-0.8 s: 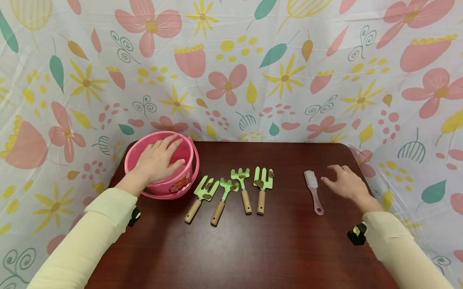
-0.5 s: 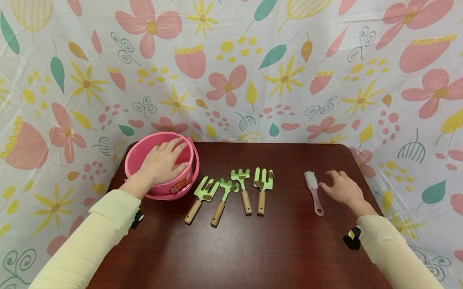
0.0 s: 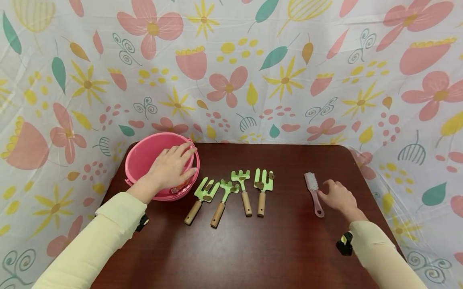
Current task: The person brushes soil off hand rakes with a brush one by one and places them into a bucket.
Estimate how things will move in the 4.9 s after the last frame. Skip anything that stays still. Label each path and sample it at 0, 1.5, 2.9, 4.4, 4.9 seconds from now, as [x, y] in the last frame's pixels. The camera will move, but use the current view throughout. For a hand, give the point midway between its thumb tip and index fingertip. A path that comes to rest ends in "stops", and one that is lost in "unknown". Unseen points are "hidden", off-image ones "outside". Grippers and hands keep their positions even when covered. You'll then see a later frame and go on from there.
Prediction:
left hand: [203, 160] [223, 174] [230, 189] [220, 204] [216, 206]
right hand: [328, 189] [325, 198] [324, 200] [319, 197] [319, 199]

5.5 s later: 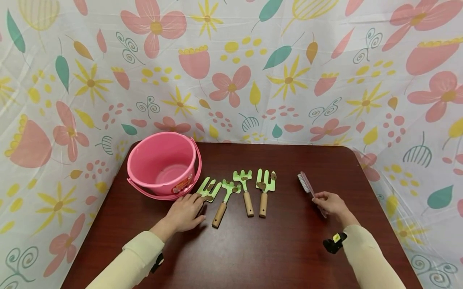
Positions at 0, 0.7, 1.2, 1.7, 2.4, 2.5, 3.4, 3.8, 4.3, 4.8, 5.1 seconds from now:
pink cleaning brush: [310, 189] [310, 185] [309, 183] [307, 181] [307, 180] [307, 181] [305, 181] [304, 181] [300, 182] [292, 181] [287, 182]
left hand: [212, 207] [208, 207] [207, 208] [208, 208] [206, 208] [206, 208] [202, 207] [199, 206] [199, 204] [204, 205] [209, 203]
right hand: [321, 199] [323, 195] [323, 194] [322, 191] [321, 191] [320, 191] [319, 190] [317, 190] [314, 191] [306, 190] [301, 190]

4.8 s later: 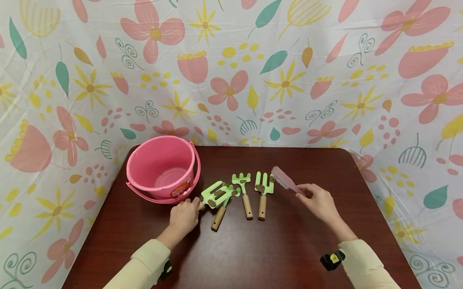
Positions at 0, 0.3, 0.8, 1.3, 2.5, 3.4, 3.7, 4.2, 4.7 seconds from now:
pink cleaning brush: [290, 183] [285, 184] [275, 186] [262, 191] [257, 195] stops
green hand fork rake with wooden handle: [206, 201] [211, 200] [220, 198] [227, 199] [232, 200] [229, 200] [229, 199] [227, 201] [224, 202]
left hand: [203, 208] [208, 206] [215, 205] [224, 203] [230, 205] [225, 205] [226, 204] [225, 205] [221, 207]
right hand: [304, 192] [300, 192] [289, 193] [278, 198] stops

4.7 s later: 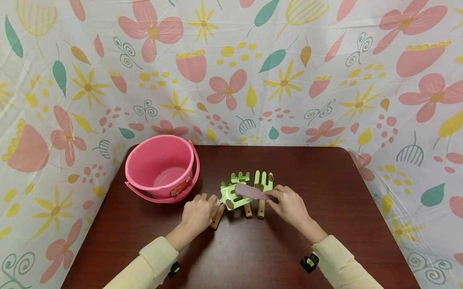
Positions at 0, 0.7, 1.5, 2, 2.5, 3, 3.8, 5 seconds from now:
pink cleaning brush: [256, 193] [259, 194] [248, 200] [247, 200] [251, 199] [253, 198] [258, 195] [262, 195]
green hand fork rake with wooden handle: [224, 201] [220, 201] [224, 203] [221, 204] [217, 205] [212, 206] stops
left hand: [220, 206] [217, 206] [221, 208] [218, 208] [213, 209] [208, 210] stops
right hand: [274, 198] [277, 198] [265, 203] [265, 203] [268, 203] [270, 202] [275, 200] [279, 200]

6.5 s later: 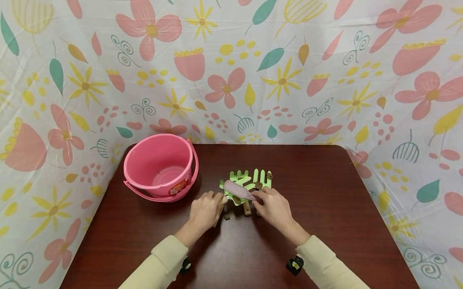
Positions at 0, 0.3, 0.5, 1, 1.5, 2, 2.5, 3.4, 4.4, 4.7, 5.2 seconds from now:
green hand fork rake with wooden handle: [227, 197] [227, 195] [227, 195] [226, 194] [225, 192] [227, 191] [227, 191] [226, 190] [227, 191] [226, 188] [223, 187]
left hand: [227, 202] [226, 200] [226, 199] [224, 196] [224, 194] [225, 195] [226, 196] [224, 194] [226, 195] [224, 194] [222, 192]

